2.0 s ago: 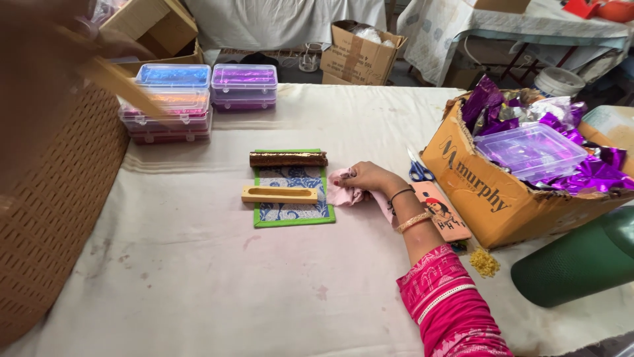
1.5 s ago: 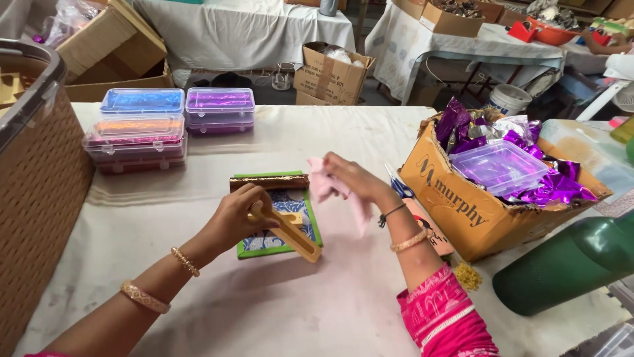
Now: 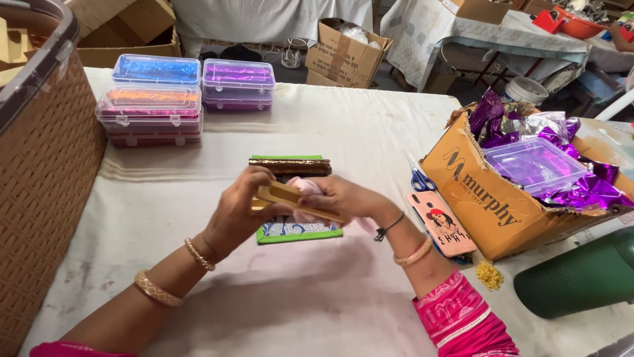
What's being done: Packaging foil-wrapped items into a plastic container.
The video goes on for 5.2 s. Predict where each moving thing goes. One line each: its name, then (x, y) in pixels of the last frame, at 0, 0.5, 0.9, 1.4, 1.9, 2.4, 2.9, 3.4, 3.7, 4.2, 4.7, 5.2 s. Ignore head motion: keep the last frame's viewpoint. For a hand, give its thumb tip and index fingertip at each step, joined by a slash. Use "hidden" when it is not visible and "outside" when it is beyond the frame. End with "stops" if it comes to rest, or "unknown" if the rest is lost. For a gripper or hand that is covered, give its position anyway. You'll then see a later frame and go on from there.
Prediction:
grooved wooden block: (297, 202) (288, 188) (293, 205) (291, 199) (284, 197) (286, 199) (279, 202) (298, 205) (297, 206) (275, 207) (297, 200) (270, 203)
grooved wooden block: (266, 206) (266, 206) (266, 206) (298, 212) (292, 211) (294, 214) (289, 215) (302, 219) (303, 217) (285, 219) (299, 211) (272, 212)
pink cloth: (312, 196) (330, 185) (334, 190) (305, 168) (302, 193) (298, 189) (301, 196) (328, 191) (301, 177) (286, 197) (350, 195) (294, 208)
left hand: (289, 210)/(270, 180) (277, 198)/(271, 175) (273, 218)/(269, 205) (271, 214)/(267, 193) (267, 210)/(267, 190) (276, 218)/(273, 184) (267, 216)/(265, 195) (280, 209)/(272, 200) (277, 226)/(273, 200) (277, 224)/(273, 192) (279, 221)/(271, 196) (275, 219)/(275, 195)
right hand: (297, 201)/(290, 199) (318, 195)/(312, 181) (327, 207)/(324, 186) (313, 168)/(305, 167) (317, 204)/(313, 189) (312, 210)/(310, 195) (313, 221)/(313, 195) (333, 196)/(330, 191) (303, 190)/(301, 180) (295, 228)/(287, 198) (353, 206)/(356, 194) (319, 214)/(302, 205)

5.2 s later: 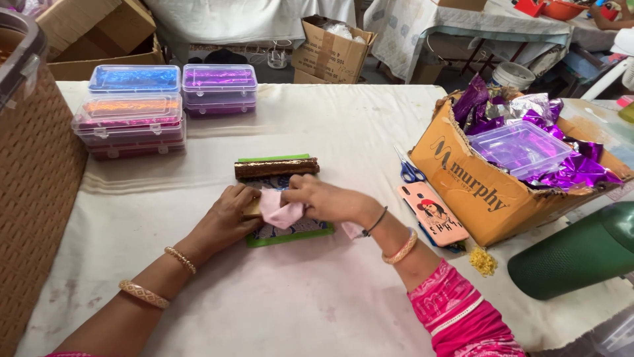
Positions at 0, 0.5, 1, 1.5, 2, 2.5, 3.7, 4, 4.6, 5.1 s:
grooved wooden block: (255, 205) (283, 200) (281, 198) (292, 199) stops
grooved wooden block: (255, 214) (285, 209) (282, 208) (293, 209) stops
pink cloth: (280, 209) (389, 177) (409, 182) stops
empty clear plastic container: (519, 149) (519, 149) (519, 149) (519, 149) (512, 145) (515, 148) (517, 148) (511, 148) (508, 148) (506, 149)
left hand: (262, 221)/(260, 198) (264, 222)/(258, 198) (262, 221)/(258, 194) (255, 204)/(248, 187) (247, 197)/(246, 190) (320, 192)/(324, 183) (494, 161)/(480, 139) (492, 165)/(479, 140) (488, 124)/(459, 122) (502, 129)/(466, 127)
right hand: (305, 213)/(287, 205) (380, 167)/(386, 144) (412, 119)/(422, 119) (526, 105)/(530, 107) (465, 151)/(477, 137) (624, 95)/outside (534, 121)/(533, 121) (522, 125)/(520, 124) (521, 127)/(539, 121) (515, 127)/(535, 122)

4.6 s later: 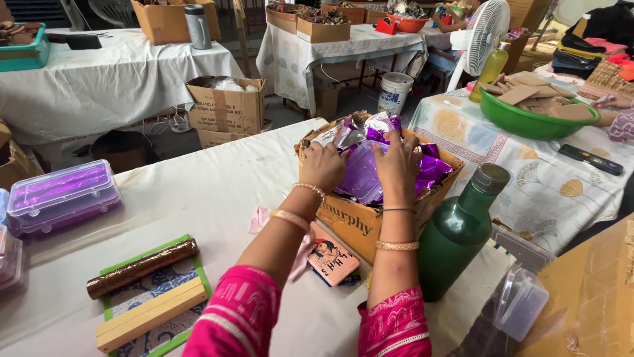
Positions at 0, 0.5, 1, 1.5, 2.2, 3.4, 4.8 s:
empty clear plastic container: (365, 173) (363, 174) (360, 168) (364, 168) (383, 152) (422, 129) (349, 150)
purple foil sheet: hidden hidden hidden (327, 150) (342, 139) (352, 136) (414, 161)
left hand: (349, 151)/(328, 153) (361, 153)/(337, 155) (364, 143)/(348, 151) (367, 175)/(344, 165) (333, 156)/(326, 131) (338, 160)/(334, 149) (406, 180)/(394, 176)
right hand: (374, 148)/(387, 137) (369, 149)/(385, 139) (368, 149)/(384, 139) (367, 153)/(384, 144) (403, 131)/(417, 116) (455, 143)/(468, 140) (273, 151)/(274, 144)

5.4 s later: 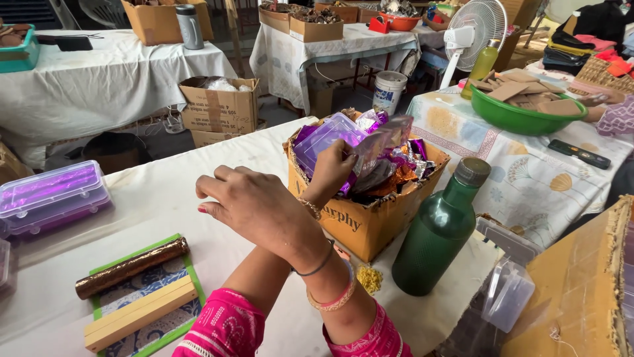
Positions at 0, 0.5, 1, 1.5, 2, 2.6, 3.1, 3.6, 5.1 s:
copper and silver foil sheet: (381, 145) (382, 164) (374, 153) (369, 149) (369, 138) (386, 151) (366, 126) (386, 121) (142, 321)
left hand: (355, 155)/(351, 155) (361, 168)/(364, 163) (389, 195)/(392, 173) (375, 178)/(370, 179) (373, 170)/(362, 176) (383, 179)/(372, 177) (372, 158)/(364, 161) (361, 166)/(363, 149) (107, 274)/(116, 262)
right hand: (198, 209)/(205, 195) (197, 218)/(204, 201) (201, 212)/(209, 193) (201, 214)/(208, 194) (200, 224)/(205, 203) (200, 224)/(206, 204) (200, 221)/(204, 202) (345, 122)/(349, 120) (351, 190)/(348, 184)

